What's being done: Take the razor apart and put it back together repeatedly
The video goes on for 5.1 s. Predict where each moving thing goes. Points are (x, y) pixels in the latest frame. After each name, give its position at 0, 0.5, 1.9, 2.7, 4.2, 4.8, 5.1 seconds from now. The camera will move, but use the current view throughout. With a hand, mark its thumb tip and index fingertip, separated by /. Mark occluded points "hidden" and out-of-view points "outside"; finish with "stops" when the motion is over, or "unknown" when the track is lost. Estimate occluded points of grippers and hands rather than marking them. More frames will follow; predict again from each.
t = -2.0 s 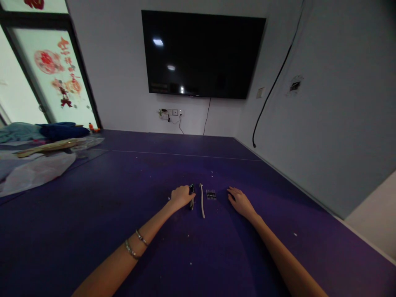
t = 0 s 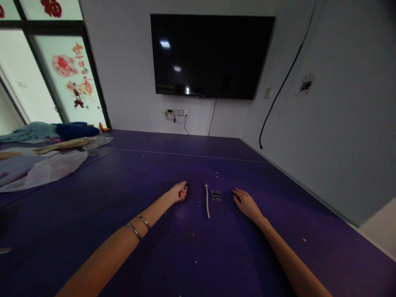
black and gray razor handle: (183, 190) (182, 191) (196, 182) stops
white toothbrush: (207, 201) (207, 201) (207, 201) (207, 201) (219, 176) (215, 180) (216, 179)
left hand: (185, 182)/(186, 188) (185, 182)/(185, 189) (199, 177)/(200, 177) (200, 180)/(199, 177) (207, 186)/(202, 184) stops
right hand: (234, 197)/(231, 191) (234, 196)/(231, 191) (234, 197)/(231, 191) (206, 200)/(210, 204) (231, 179)/(225, 176) stops

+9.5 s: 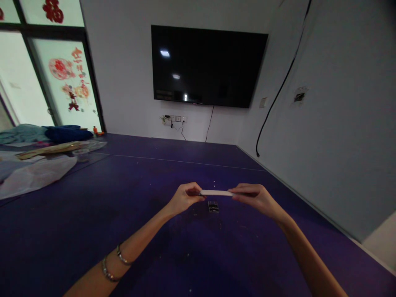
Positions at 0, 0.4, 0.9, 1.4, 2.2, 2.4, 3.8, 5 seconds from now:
white toothbrush: (219, 193) (219, 193) (224, 192) (226, 194) (227, 194) (226, 196) (223, 192) (227, 180)
right hand: (235, 196)/(228, 192) (233, 196)/(227, 192) (237, 197)/(230, 193) (237, 198)/(232, 194) (237, 199)/(232, 196) (238, 199)/(232, 195) (240, 198)/(231, 193) (241, 190)/(235, 183)

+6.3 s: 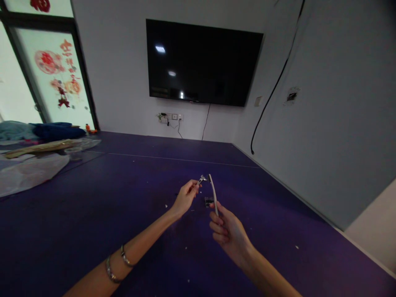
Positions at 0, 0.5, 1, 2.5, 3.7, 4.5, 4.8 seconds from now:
white toothbrush: (215, 196) (213, 201) (213, 200) (205, 204) (218, 188) (221, 189) (221, 190)
right hand: (215, 206)/(211, 209) (214, 208)/(209, 213) (214, 208)/(209, 212) (206, 212)/(201, 217) (225, 192)/(224, 197) (228, 194)/(229, 203) (229, 195)/(233, 207)

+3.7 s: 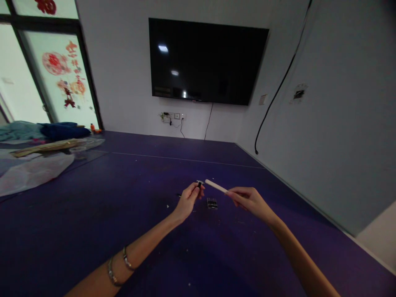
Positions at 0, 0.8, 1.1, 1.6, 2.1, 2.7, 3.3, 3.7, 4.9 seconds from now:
black and gray razor handle: (199, 189) (202, 192) (201, 191) (203, 193) (207, 205) (206, 206) (203, 192) (200, 191) (196, 192)
white toothbrush: (220, 189) (223, 190) (223, 192) (222, 193) (223, 192) (225, 192) (229, 183) (218, 191) (222, 179)
left hand: (201, 186)/(204, 189) (205, 190)/(208, 194) (204, 188)/(208, 192) (206, 191)/(209, 196) (210, 195)/(213, 200) (210, 194)/(212, 201) (207, 193)/(209, 196) (202, 193)/(208, 193) (201, 188)/(202, 190)
right hand: (228, 193)/(226, 199) (231, 196)/(232, 205) (232, 196)/(236, 209) (232, 196)/(238, 209) (230, 196)/(230, 202) (232, 195)/(231, 201) (237, 189)/(234, 193) (230, 197)/(224, 196) (228, 192)/(222, 190)

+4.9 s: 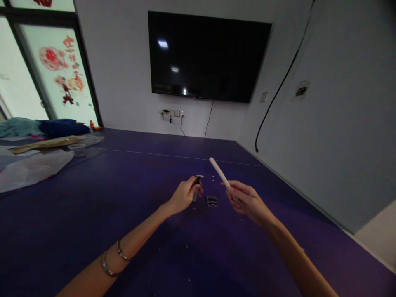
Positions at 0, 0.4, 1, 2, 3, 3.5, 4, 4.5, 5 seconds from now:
white toothbrush: (223, 177) (207, 189) (204, 195) (202, 187) (209, 195) (208, 195) (206, 196) (224, 183) (216, 169)
right hand: (228, 189)/(222, 187) (210, 199)/(204, 201) (205, 203)/(201, 207) (200, 201)/(197, 206) (208, 203)/(205, 207) (207, 208)/(202, 211) (207, 206)/(202, 209) (222, 195)/(217, 194) (219, 177)/(215, 178)

